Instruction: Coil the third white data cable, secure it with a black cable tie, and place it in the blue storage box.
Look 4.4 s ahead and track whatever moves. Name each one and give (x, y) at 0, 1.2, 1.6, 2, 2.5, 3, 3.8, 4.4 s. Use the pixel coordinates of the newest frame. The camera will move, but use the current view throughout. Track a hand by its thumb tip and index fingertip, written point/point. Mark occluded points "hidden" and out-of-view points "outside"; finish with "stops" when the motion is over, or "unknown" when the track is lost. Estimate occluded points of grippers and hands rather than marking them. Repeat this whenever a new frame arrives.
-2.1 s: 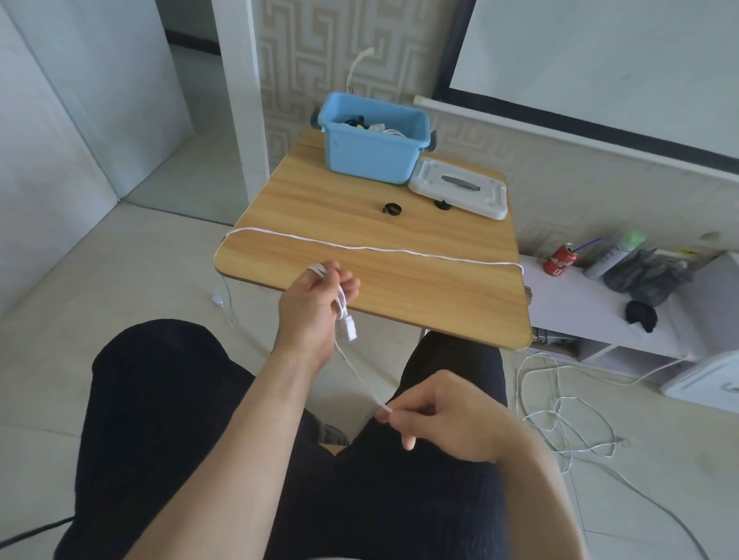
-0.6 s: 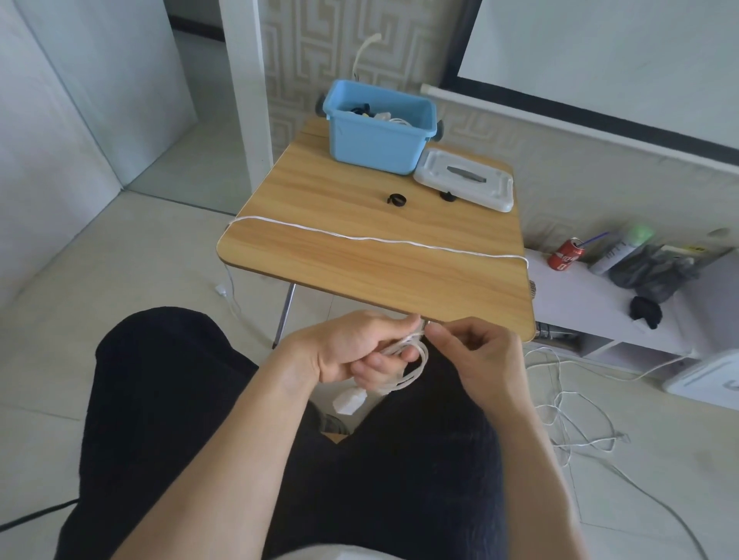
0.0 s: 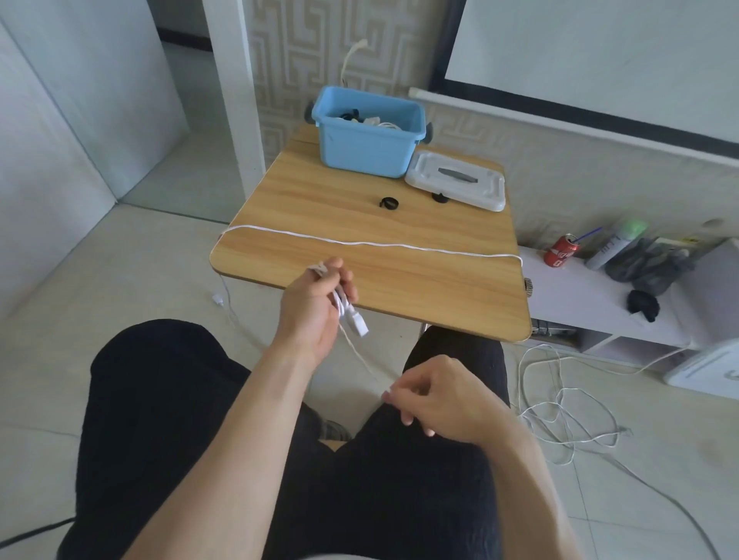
white data cable: (342, 303) (348, 306) (411, 363) (374, 288) (355, 316) (401, 379) (335, 300) (365, 362)
left hand: (338, 277)/(346, 266) (358, 271)/(362, 294) (421, 313)/(403, 357) (330, 252)/(348, 266) (352, 280)/(361, 312) (423, 319)/(392, 369) (299, 272)/(313, 268) (382, 323)/(381, 352)
right hand: (394, 389)/(399, 417) (390, 359)/(399, 388) (430, 320)/(434, 338) (416, 344)/(409, 359) (395, 361)/(399, 383) (420, 332)/(432, 339) (402, 356)/(395, 372) (403, 355)/(401, 371)

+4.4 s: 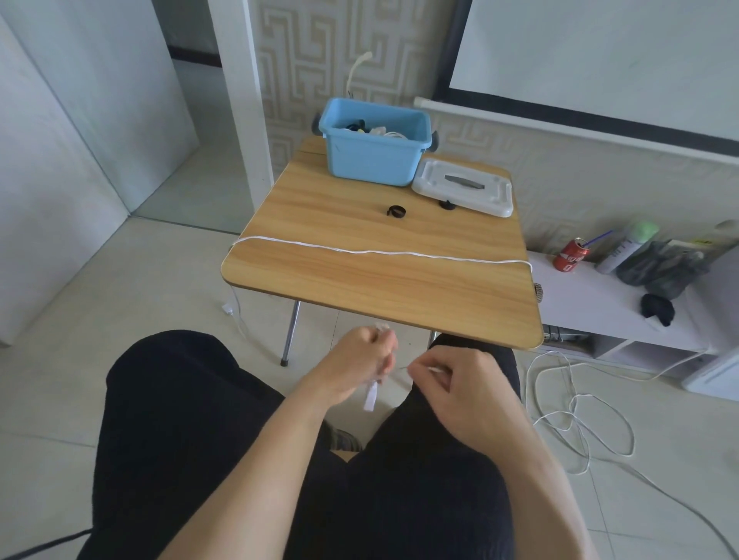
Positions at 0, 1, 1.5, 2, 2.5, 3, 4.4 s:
white data cable: (376, 372) (405, 389) (386, 309) (411, 324) (429, 379) (345, 299) (351, 306)
left hand: (392, 332)/(391, 361) (418, 351)/(412, 377) (349, 277)/(365, 287) (417, 327)/(408, 346) (435, 331)/(397, 358) (305, 258)/(320, 261) (338, 266)/(339, 276)
right hand: (414, 364)/(413, 381) (465, 325)/(460, 348) (427, 356)/(419, 373) (408, 364)/(425, 393) (456, 321)/(461, 377) (407, 371)/(407, 400) (398, 383)/(375, 368)

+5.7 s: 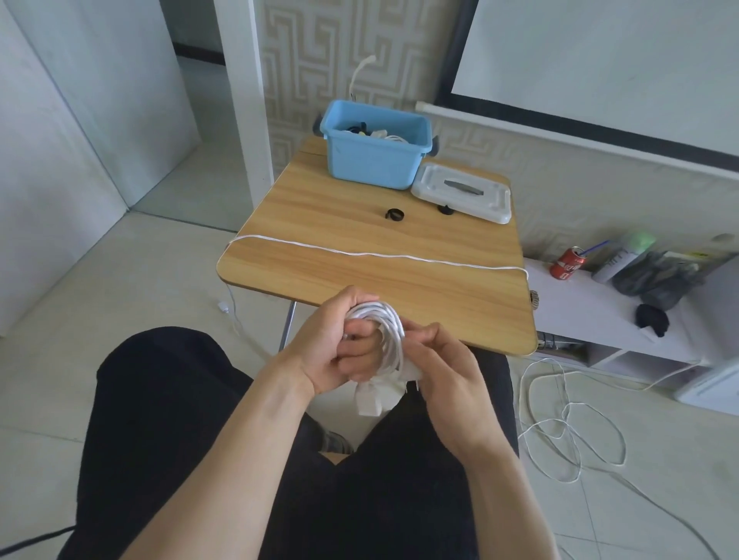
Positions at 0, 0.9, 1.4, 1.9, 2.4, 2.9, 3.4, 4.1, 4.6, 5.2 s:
white data cable: (387, 337) (366, 249) (364, 254) (367, 268) (386, 314) (378, 329) (387, 335) (398, 325) (397, 335) (392, 351)
black cable tie: (395, 215) (395, 215) (392, 216) (370, 252) (402, 327) (387, 354) hidden hidden (403, 380) (407, 380)
left hand: (375, 297)/(345, 330) (339, 221)/(345, 236) (346, 228)/(342, 247) (364, 233)/(374, 272) (395, 313)/(391, 342) (397, 320)/(391, 350) (401, 326)/(406, 341) (411, 328)/(406, 335) (398, 325)/(397, 342) (392, 353)/(392, 368)
right hand: (403, 341)/(399, 351) (395, 214)/(391, 217) (391, 220)/(397, 221) (380, 268)/(369, 262) (408, 330)/(408, 334) (393, 352)/(393, 354) (394, 349)/(377, 348) (405, 337)/(383, 334) (394, 352)/(402, 359) (386, 363)/(392, 363)

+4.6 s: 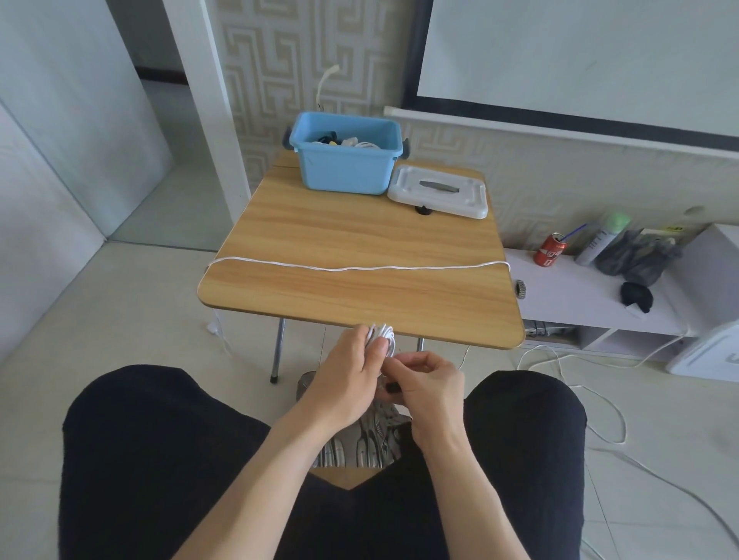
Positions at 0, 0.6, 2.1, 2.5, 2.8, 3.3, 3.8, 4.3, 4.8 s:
white data cable: (382, 342) (378, 360) (368, 372) (373, 393) (385, 403) (385, 406) (378, 390) (388, 384) (381, 389)
black cable tie: (393, 387) (396, 387) (376, 366) (378, 380) (387, 376) (387, 383) (370, 358) (388, 368) (374, 377)
left hand: (382, 333)/(383, 349) (378, 362)/(380, 375) (366, 342)/(372, 372) (378, 377)/(370, 374) (384, 377)/(378, 382) (392, 368)/(382, 381) (377, 348)/(370, 361) (393, 346)/(385, 367) (372, 347)/(366, 388)
right hand: (381, 359)/(390, 365) (374, 372)/(379, 372) (383, 367)/(383, 371) (375, 363)/(374, 366) (381, 346)/(383, 352) (383, 342)/(383, 350) (381, 365)/(375, 356) (399, 369)/(428, 353) (379, 371)/(384, 356)

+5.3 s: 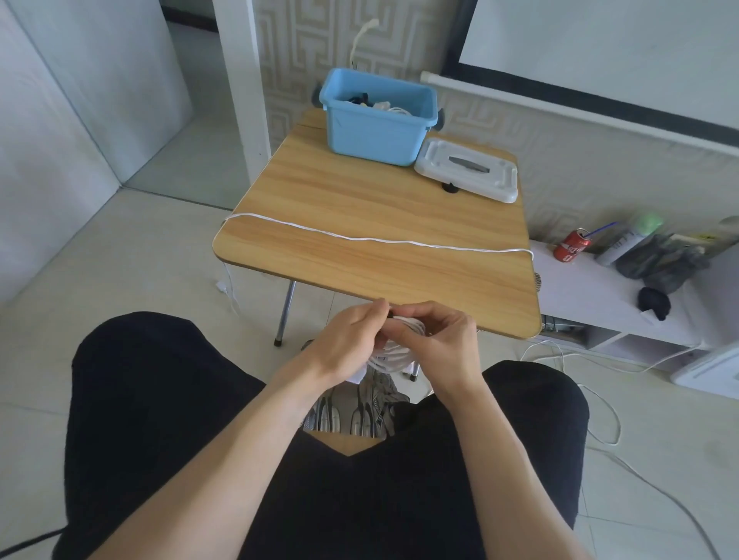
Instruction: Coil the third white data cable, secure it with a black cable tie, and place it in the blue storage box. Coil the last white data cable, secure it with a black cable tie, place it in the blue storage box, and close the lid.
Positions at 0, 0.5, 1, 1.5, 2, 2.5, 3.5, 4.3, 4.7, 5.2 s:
white data cable: (391, 349) (398, 325) (403, 253) (399, 172) (392, 66) (353, 91) (342, 87) (350, 91) stops
white data cable: (375, 240) (375, 240) (375, 240) (375, 240) (375, 240) (375, 240) (375, 240) (347, 214) (312, 204) (376, 231)
black cable tie: (390, 314) hidden hidden hidden hidden (372, 80) (351, 90) (358, 84) stops
left hand: (386, 297)/(409, 339) (398, 278)/(393, 320) (393, 209)/(392, 245) (383, 145)/(373, 169) (335, 168)/(321, 183) (331, 195)/(312, 206) (303, 227)/(289, 226) (302, 235)/(290, 221) (311, 218)/(299, 217) (255, 218)/(220, 236)
right hand: (384, 325)/(393, 316) (392, 304)/(396, 281) (392, 230)/(392, 221) (409, 145)/(408, 154) (405, 63)/(400, 65) (371, 85)/(369, 85) (321, 97)/(348, 87) (331, 105)/(320, 106) (330, 233)/(335, 237) (527, 265)/(525, 265)

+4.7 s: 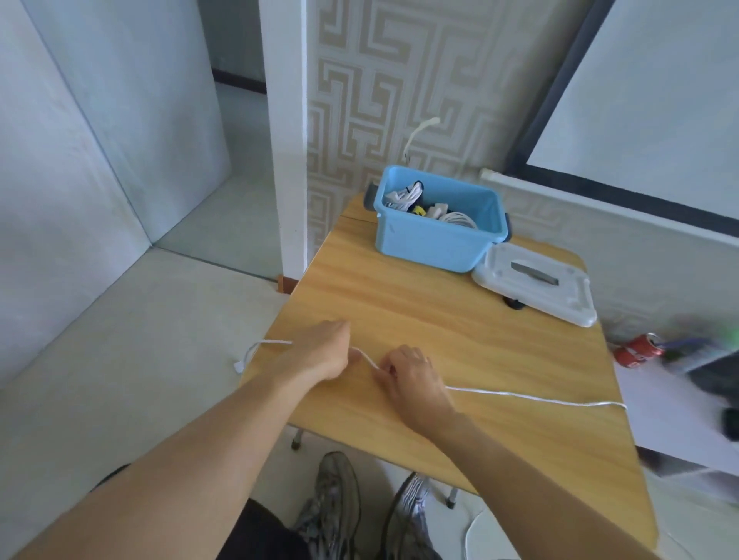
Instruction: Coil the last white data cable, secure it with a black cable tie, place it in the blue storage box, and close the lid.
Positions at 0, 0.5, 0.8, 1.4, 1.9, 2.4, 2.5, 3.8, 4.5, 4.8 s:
white data cable: (367, 358) (448, 405) (470, 396) outside outside outside outside outside outside outside
left hand: (356, 348)/(342, 345) (295, 372)/(249, 389) (343, 371)/(335, 397) (487, 558)/outside (476, 530)/outside (483, 552)/outside (464, 515)/outside (440, 510)/(444, 555) outside (437, 515)/outside
right hand: (379, 369)/(384, 372) (629, 432)/(622, 426) (709, 500)/(708, 468) (527, 539)/(524, 552) (582, 551)/(596, 494) (596, 521)/(578, 534) (561, 537)/(531, 554) outside outside outside

